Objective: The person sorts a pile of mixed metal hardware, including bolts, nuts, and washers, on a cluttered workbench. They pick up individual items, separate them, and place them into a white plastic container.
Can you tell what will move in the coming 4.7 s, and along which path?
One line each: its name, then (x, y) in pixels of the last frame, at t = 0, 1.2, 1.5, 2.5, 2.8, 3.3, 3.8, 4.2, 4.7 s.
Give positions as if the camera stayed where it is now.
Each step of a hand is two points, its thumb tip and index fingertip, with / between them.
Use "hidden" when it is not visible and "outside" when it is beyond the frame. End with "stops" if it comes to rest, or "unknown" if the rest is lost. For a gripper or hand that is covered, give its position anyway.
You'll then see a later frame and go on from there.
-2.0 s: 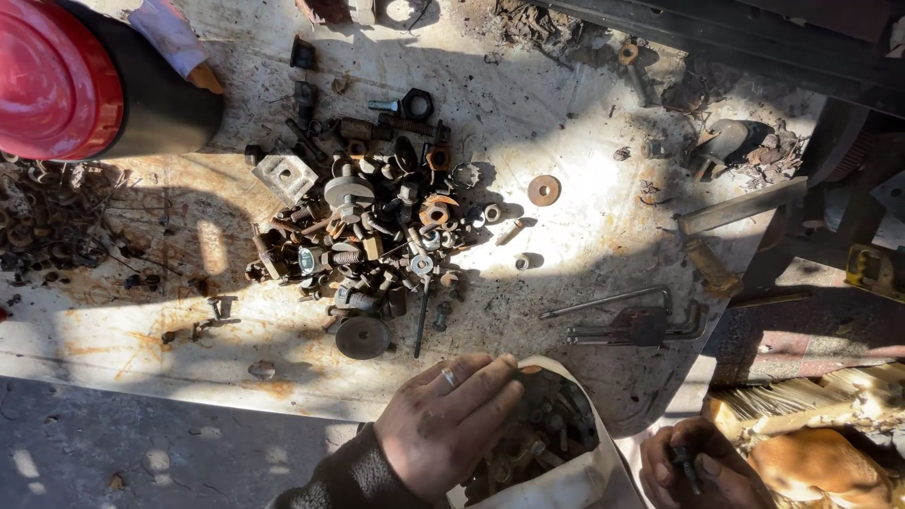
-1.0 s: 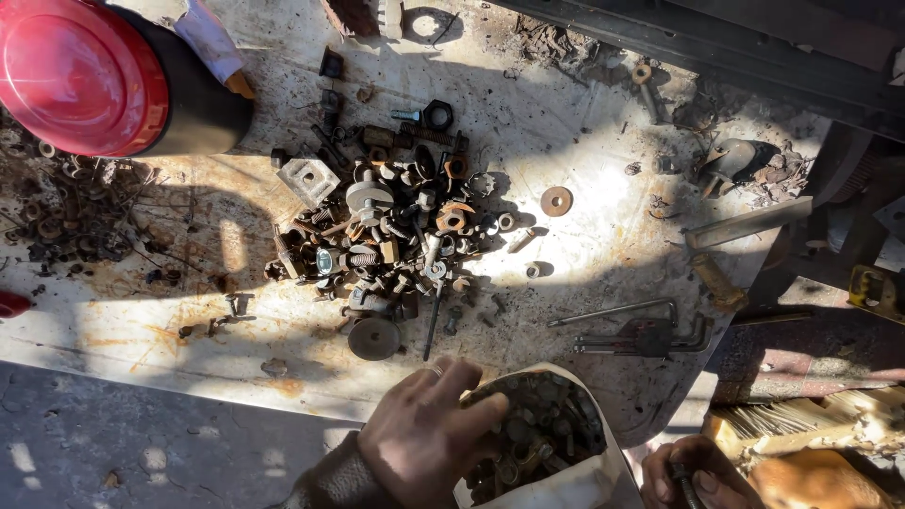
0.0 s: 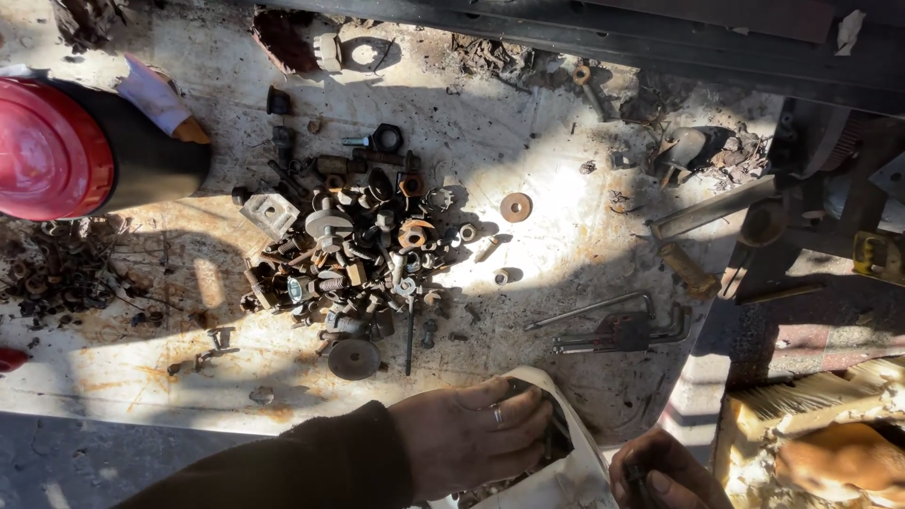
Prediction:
small bunch of dark bolts: (635, 478) hidden hidden hidden hidden hidden hidden (673, 429) (655, 434)
handful of mixed bolts: hidden (475, 432) (464, 378) hidden hidden hidden hidden hidden hidden
left hand: (494, 466)/(543, 441) (475, 464)/(492, 451) (491, 395)/(472, 401) (404, 328)/(402, 289) (410, 320)/(431, 286) (415, 324)/(419, 288) (404, 342)/(415, 299) (419, 336)/(430, 291) (448, 326)/(453, 282)
right hand: (660, 475)/(633, 458) (662, 503)/(643, 483) (674, 507)/(651, 484) (709, 484)/(677, 468) (715, 467)/(684, 458) (708, 457)/(693, 457) (710, 457)/(678, 438) (714, 413)/(673, 398) (681, 413)/(647, 402)

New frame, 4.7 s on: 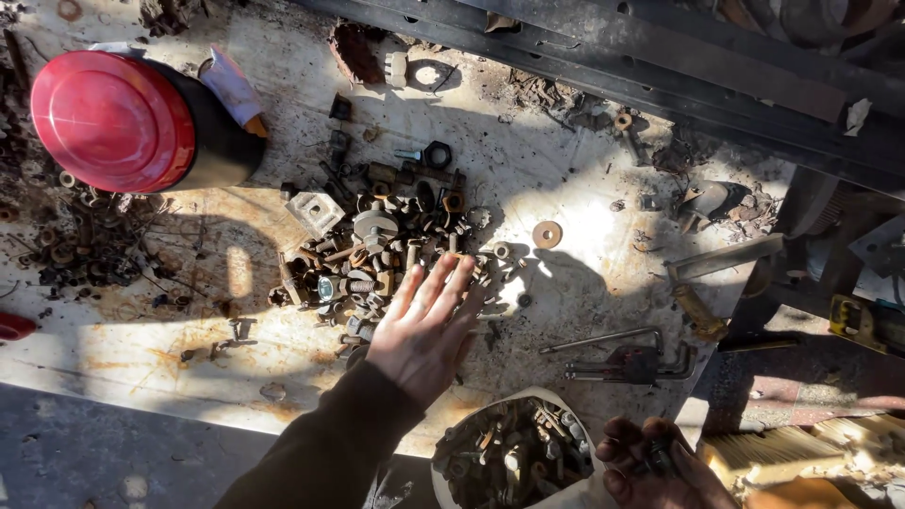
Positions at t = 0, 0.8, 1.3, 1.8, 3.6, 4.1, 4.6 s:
white plastic container: (523, 458) (523, 458) (523, 458) (523, 458) (533, 411) (537, 434) (557, 438)
left hand: (470, 337)/(479, 295) (458, 312)/(455, 263) (469, 312)/(470, 263) (448, 262)/(466, 230) (450, 472)/(477, 444) (427, 467)/(503, 444) (470, 481)/(448, 437)

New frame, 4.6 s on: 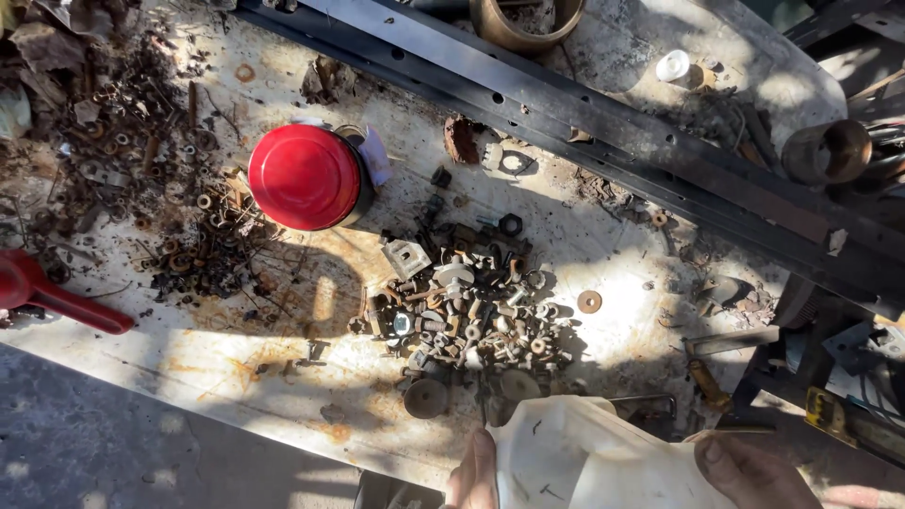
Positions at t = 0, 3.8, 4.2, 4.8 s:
white plastic container: (594, 461) (597, 487) (594, 501) outside
right hand: (708, 430)/(698, 440) (697, 415)/(657, 414) outside/(706, 504) outside

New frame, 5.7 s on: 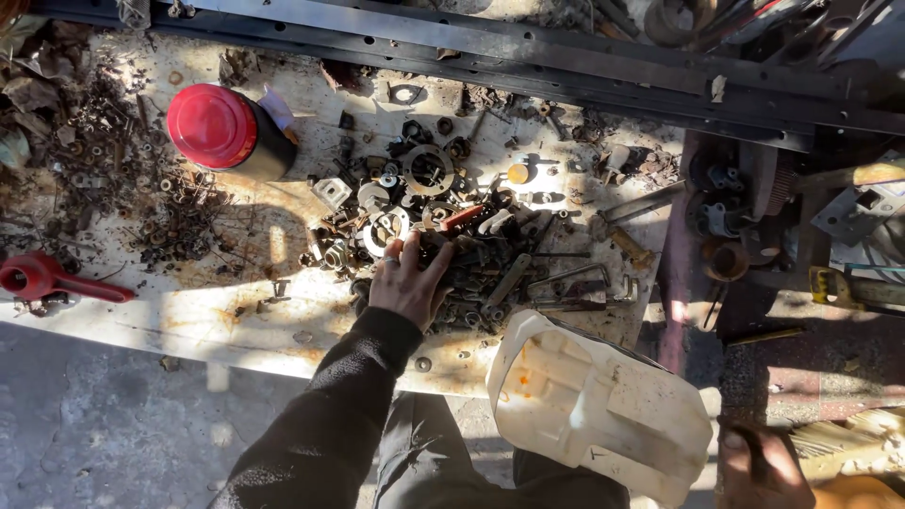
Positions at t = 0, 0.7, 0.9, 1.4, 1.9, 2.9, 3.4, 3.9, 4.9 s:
white plastic container: (601, 406) (604, 408) (607, 405) (593, 403) (594, 402) (591, 408) (587, 404) stops
thin metal ring: hidden (526, 369) (537, 369) (565, 368) (565, 368) (565, 368) hidden hidden hidden
dark steel bolt: hidden hidden hidden hidden (455, 276) (538, 381) hidden hidden hidden
dark metal fitting: hidden hidden hidden hidden hidden (462, 266) (556, 390) (552, 376) (552, 376)
left hand: (447, 291)/(450, 242) (536, 374)/(534, 349) (568, 413)/(547, 368) (470, 271)/(485, 243) (477, 295)/(466, 267) (446, 293)/(482, 276) (540, 431)/(547, 414) (427, 309)/(453, 275) (470, 325)/(487, 317)
right hand: (726, 482)/(726, 472) (691, 409)/(693, 399) (670, 406)/(681, 395) (648, 409)/(663, 401) (651, 409)/(669, 400) (649, 408)/(667, 399) stops

